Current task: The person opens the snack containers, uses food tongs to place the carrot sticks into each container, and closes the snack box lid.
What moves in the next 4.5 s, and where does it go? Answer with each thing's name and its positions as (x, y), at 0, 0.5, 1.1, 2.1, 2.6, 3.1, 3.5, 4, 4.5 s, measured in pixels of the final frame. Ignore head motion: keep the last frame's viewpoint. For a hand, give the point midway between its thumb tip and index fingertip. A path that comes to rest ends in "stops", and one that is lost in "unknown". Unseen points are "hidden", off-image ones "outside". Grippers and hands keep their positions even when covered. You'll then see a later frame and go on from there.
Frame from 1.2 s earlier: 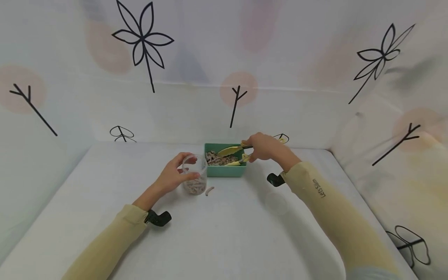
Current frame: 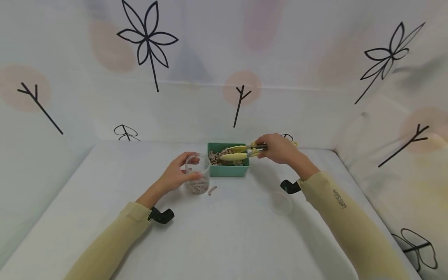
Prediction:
yellow-tipped food tongs: (250, 151) (248, 147) (249, 151) (231, 150) (226, 153) (225, 153) (228, 151) (234, 148) (253, 150)
bunch of brownish snack sticks: (224, 154) (222, 145) (224, 149) (203, 151) (197, 157) (195, 160) (196, 165) hidden hidden
right hand: (263, 151) (262, 148) (262, 153) (246, 150) (240, 152) (240, 152) (243, 151) (249, 149) (265, 149)

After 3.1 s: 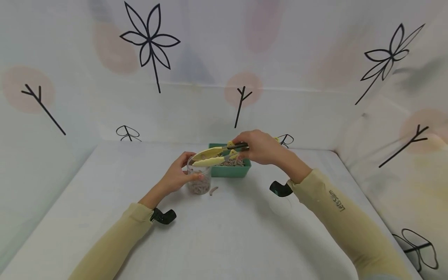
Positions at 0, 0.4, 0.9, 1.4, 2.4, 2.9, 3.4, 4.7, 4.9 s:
yellow-tipped food tongs: (226, 153) (230, 152) (236, 148) (254, 151) (246, 153) (245, 155) (252, 152) (251, 144) (245, 145)
bunch of brownish snack sticks: hidden hidden hidden hidden hidden hidden (225, 157) (220, 144) (213, 144)
right hand: (242, 153) (244, 152) (250, 149) (266, 150) (254, 151) (255, 153) (263, 149) (265, 143) (258, 143)

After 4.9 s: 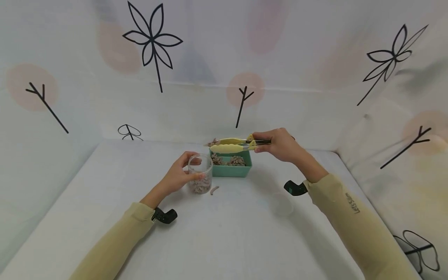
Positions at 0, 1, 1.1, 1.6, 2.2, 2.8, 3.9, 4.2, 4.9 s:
yellow-tipped food tongs: (246, 145) (233, 153) (233, 153) (230, 152) (245, 145) (252, 152) (243, 155) (242, 157) (250, 152)
bunch of brownish snack sticks: (214, 144) (202, 157) (202, 157) (200, 167) hidden hidden hidden hidden hidden
right hand: (259, 143) (246, 151) (246, 151) (243, 149) (257, 143) (262, 150) (251, 152) (252, 155) (262, 150)

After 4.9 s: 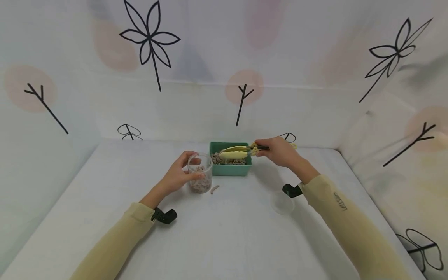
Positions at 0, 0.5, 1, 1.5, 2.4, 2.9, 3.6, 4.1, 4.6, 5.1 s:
yellow-tipped food tongs: (251, 151) (253, 142) (237, 151) (234, 156) (256, 151) (252, 153) (250, 153) (244, 153) (243, 155) (248, 156)
bunch of brownish snack sticks: (221, 155) (218, 143) (201, 155) (200, 165) hidden hidden hidden hidden hidden hidden
right hand: (262, 148) (266, 140) (250, 147) (247, 152) (268, 148) (260, 153) (257, 151) (251, 152) (253, 153) (260, 155)

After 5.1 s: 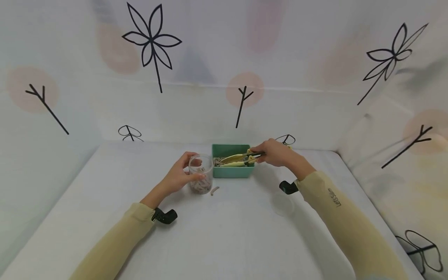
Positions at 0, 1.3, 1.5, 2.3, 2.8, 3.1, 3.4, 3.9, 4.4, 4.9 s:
yellow-tipped food tongs: (248, 157) (257, 147) (256, 146) (237, 156) (238, 155) (251, 150) (255, 158) stops
bunch of brownish snack sticks: (220, 162) (225, 148) (223, 146) (199, 160) (200, 170) hidden hidden hidden hidden hidden
right hand: (260, 157) (271, 146) (271, 145) (252, 153) (253, 152) (265, 149) (268, 156) (266, 159) (265, 156) (262, 155)

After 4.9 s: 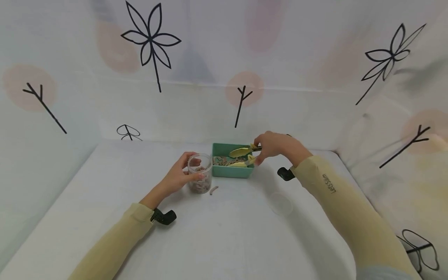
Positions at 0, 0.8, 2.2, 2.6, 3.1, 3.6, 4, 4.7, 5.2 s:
yellow-tipped food tongs: (253, 155) (243, 156) (243, 160) (248, 152) (249, 144) (228, 156) (228, 159) (253, 146) (256, 154)
bunch of brownish snack sticks: hidden hidden (219, 162) (223, 152) (221, 142) (198, 156) (198, 159) hidden hidden
right hand: (261, 155) (251, 156) (254, 160) (260, 153) (262, 146) (242, 156) (241, 160) (266, 149) (268, 156)

